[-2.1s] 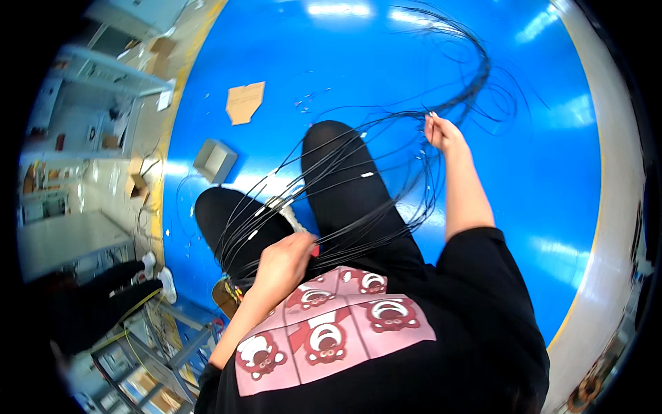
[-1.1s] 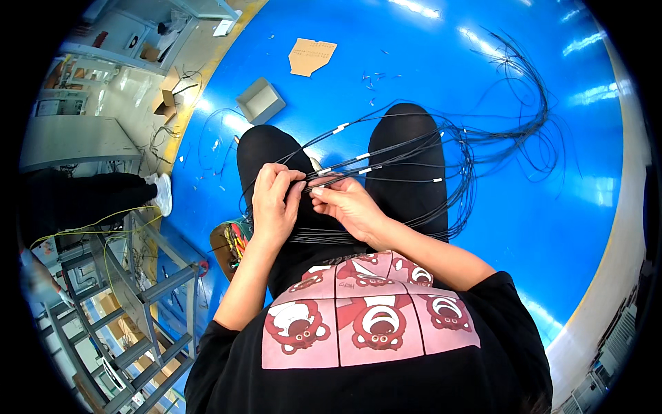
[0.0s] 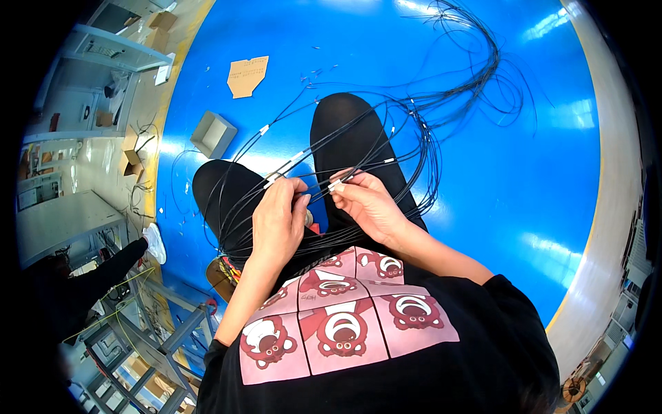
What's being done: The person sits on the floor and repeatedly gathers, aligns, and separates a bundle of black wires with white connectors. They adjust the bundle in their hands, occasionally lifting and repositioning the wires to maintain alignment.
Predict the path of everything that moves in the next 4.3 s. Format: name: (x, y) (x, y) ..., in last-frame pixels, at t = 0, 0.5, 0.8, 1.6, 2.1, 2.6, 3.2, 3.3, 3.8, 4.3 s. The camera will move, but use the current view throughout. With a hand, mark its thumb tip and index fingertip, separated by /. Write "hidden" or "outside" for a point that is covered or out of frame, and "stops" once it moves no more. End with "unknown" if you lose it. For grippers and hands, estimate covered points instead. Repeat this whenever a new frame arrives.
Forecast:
bundle of black wires with white sleeves: (388, 155) (396, 162) (399, 167) (397, 171) (407, 167) (406, 168) (411, 172) (410, 173) (413, 171) (392, 167)
left hand: (305, 198)/(300, 193) (311, 186)/(307, 183) (304, 188)/(304, 187) (304, 194)/(304, 192) (313, 200)/(313, 196) (335, 200)/(337, 193) (354, 188)/(346, 181) (351, 186)/(342, 180) (352, 184)/(342, 184) (357, 187)/(351, 178)
right hand: (339, 185)/(333, 180) (324, 196)/(316, 189) (334, 189)/(324, 183) (335, 194)/(326, 190) (375, 168)/(368, 164) (400, 162)/(395, 162) (372, 189)/(366, 195) (368, 186)/(362, 196) (365, 181)/(352, 174) (408, 139)/(396, 135)

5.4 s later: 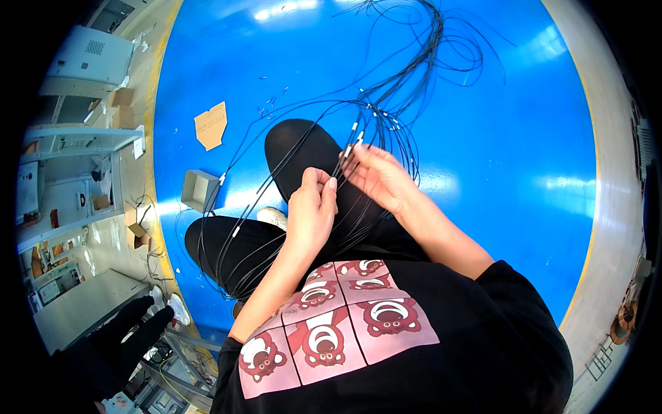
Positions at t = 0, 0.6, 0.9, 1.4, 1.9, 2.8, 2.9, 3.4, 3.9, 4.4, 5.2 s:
bundle of black wires with white sleeves: (350, 171) (355, 167) (363, 175) (363, 167) (357, 217) (356, 187) (355, 189) (329, 168) (322, 182) (345, 199) (270, 227)
left hand: (332, 180)/(328, 184) (341, 184)/(335, 188) (350, 199)/(342, 201) (350, 208)/(343, 204) (203, 215)/(207, 215) (228, 219)/(228, 220) (230, 217)/(231, 218) (246, 235)/(247, 241) (278, 251)/(272, 256) (317, 266)/(280, 222) (204, 291)/(200, 290)
right hand: (358, 146)/(352, 149) (359, 146)/(344, 153) (373, 120)/(362, 122) (361, 99)/(362, 100) (367, 116)/(377, 101) (261, 180)/(259, 186) (253, 191)/(243, 202) (294, 133)/(282, 140) (356, 95)/(351, 93) (385, 85)/(373, 88) (300, 219)/(296, 198)

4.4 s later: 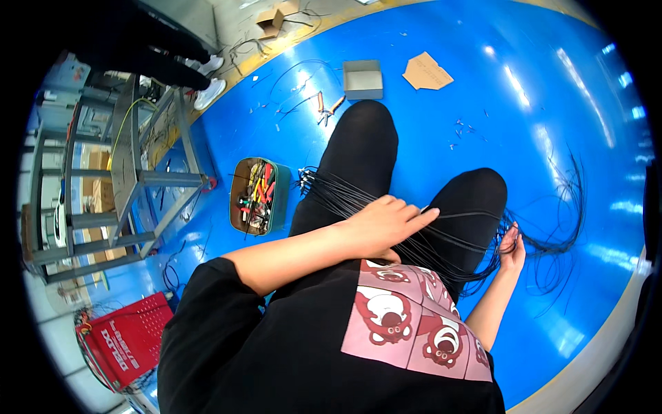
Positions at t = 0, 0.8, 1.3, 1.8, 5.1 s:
bundle of black wires with white sleeves: (434, 243) (435, 210) (482, 236) (480, 225) (641, 163)
left hand: (395, 258)/(433, 212) (312, 141)/(317, 138) (416, 235)/(434, 211) (443, 218)/(427, 220) unknown
right hand: (520, 234)/(514, 224) (445, 232)/(458, 220) (439, 234)/(452, 221) (491, 251)/(471, 234) (599, 266)/(601, 262)

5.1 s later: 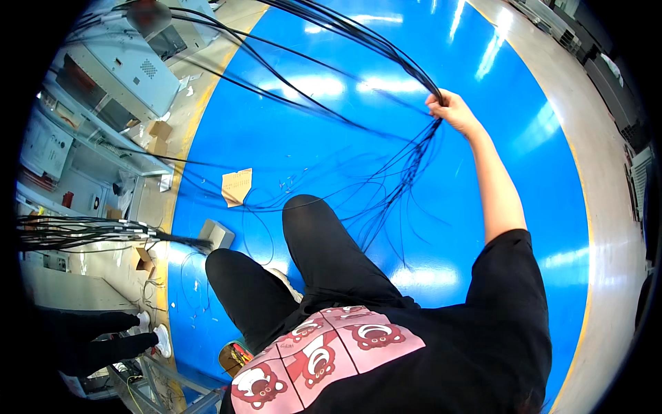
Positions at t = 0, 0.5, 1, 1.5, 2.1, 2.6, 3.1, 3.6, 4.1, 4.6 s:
bundle of black wires with white sleeves: (341, 26) (322, 34) (176, 18) (107, 33) (93, 83) (371, 0) (256, 96) (203, 115) (250, 125) (306, 192)
right hand: (429, 106)/(427, 102) (464, 92)/(466, 105) (384, 106)/(359, 41) (140, 129)/(168, 44) (307, 84)/(310, 81) (437, 45)/(445, 43) (372, 144)/(356, 142) (367, 200)/(348, 210) (477, 83)/(480, 75) (485, 138)/(485, 118)

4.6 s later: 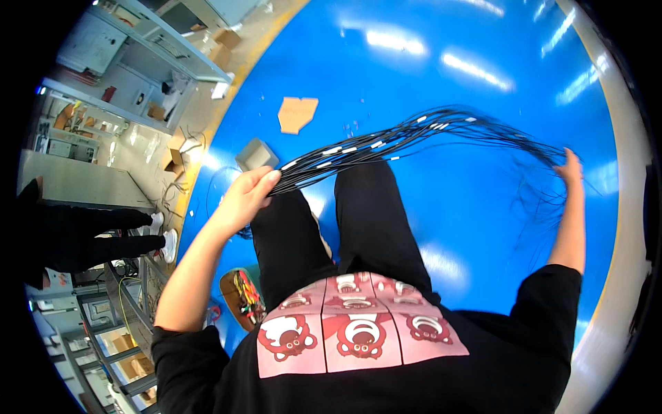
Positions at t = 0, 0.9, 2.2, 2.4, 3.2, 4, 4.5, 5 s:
bundle of black wires with white sleeves: (378, 143) (339, 213) (361, 222) (355, 216) (373, 197) (347, 203) (340, 213) (326, 200)
left hand: (284, 172)/(277, 191) (324, 219)/(316, 223) (284, 245)/(284, 246) (237, 247)/(238, 249) (376, 145)/(369, 143) (267, 158)/(256, 162) (267, 211)/(268, 213) (274, 204)/(275, 214)
right hand: (562, 167)/(569, 148) (346, 216)/(338, 192) (402, 184)/(402, 184) (410, 184)/(411, 184) (408, 139)/(408, 144) (419, 146)/(420, 152) (399, 130)/(399, 127) (299, 231)/(284, 222)

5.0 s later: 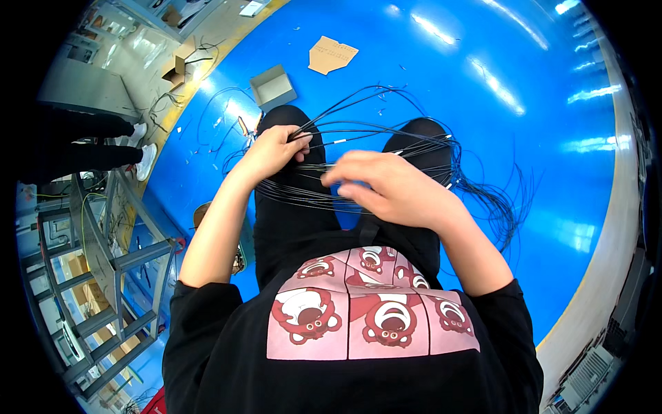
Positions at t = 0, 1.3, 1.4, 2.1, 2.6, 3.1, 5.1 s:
bundle of black wires with white sleeves: (372, 155) (377, 171) (382, 172) (392, 171) (410, 164) (406, 160) (407, 177)
left hand: (310, 138)/(305, 150) (324, 138)/(315, 142) (325, 131)/(316, 141) (321, 108)/(314, 124) (318, 113)/(308, 131) (310, 109)/(300, 127) (311, 116)/(300, 134)
right hand: (351, 181)/(335, 164) (327, 143)/(333, 148) (327, 135)/(333, 148) (397, 122)/(400, 132) (439, 102)/(423, 134) (438, 108)/(423, 99) (457, 142)/(457, 137)

